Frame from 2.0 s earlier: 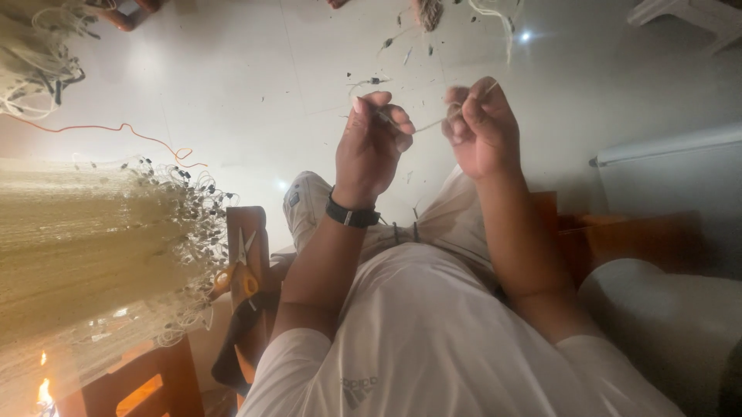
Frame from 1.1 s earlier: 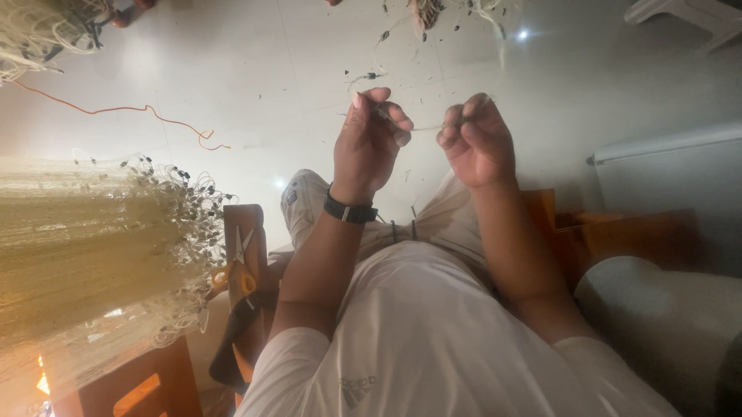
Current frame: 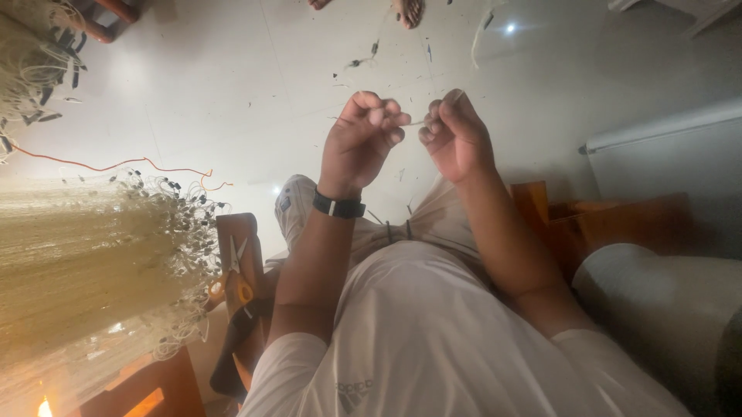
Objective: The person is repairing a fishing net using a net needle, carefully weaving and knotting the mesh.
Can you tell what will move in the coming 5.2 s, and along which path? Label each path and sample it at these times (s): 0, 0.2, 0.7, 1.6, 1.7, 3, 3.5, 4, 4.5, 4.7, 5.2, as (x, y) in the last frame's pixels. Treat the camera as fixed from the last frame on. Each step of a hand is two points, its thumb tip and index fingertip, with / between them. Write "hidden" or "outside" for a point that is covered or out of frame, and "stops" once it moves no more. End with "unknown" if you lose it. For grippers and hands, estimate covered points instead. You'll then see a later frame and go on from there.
fishing net line with small sinkers: (416, 123) (407, 121) (423, 107) (402, 114) (394, 111) (403, 110) (396, 119) (391, 136) (388, 118) (398, 114) (426, 140)
left hand: (377, 114)/(377, 106) (369, 104)/(366, 104) (409, 123)/(437, 98) (364, 130)/(398, 136) (347, 123)/(384, 128) (328, 98)/(351, 89) (316, 102)/(340, 94) (320, 120)/(348, 116) (310, 119)/(323, 97) (324, 112)/(342, 101) (389, 133)/(374, 128)
right hand: (446, 106)/(448, 106) (444, 105)/(442, 100) (405, 127)/(391, 123) (439, 55)/(406, 60) (424, 65)/(420, 58) (443, 93)/(440, 101) (439, 111)/(437, 113) (427, 104)/(424, 112) (428, 118)/(428, 125) (448, 111)/(446, 116) (478, 133)/(475, 135)

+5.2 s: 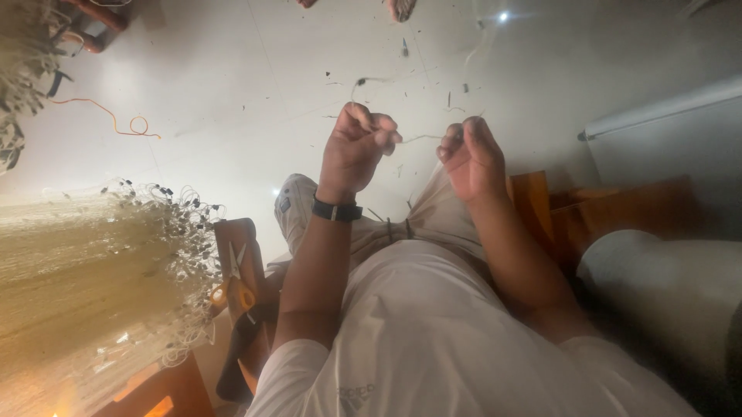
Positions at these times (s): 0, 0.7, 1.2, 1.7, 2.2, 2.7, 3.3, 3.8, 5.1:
fishing net line with small sinkers: (420, 137) (415, 144) (419, 138) (411, 142) (407, 142) (408, 134) (405, 105) (305, 66) (632, 47)
left hand: (381, 132)/(365, 128) (360, 117)/(368, 125) (384, 121)/(379, 129) (378, 142)/(383, 129) (375, 126)/(372, 131) (384, 130)/(403, 119) (358, 161)/(359, 143) outside/(15, 227) (497, 64)/(558, 104)
right hand: (471, 128)/(469, 129) (458, 129)/(462, 127) (455, 130)/(456, 134) (444, 139)/(440, 136) (437, 131)/(438, 130) (430, 138)/(424, 131) (478, 44)/(460, 45) outside (715, 94)/(699, 78)

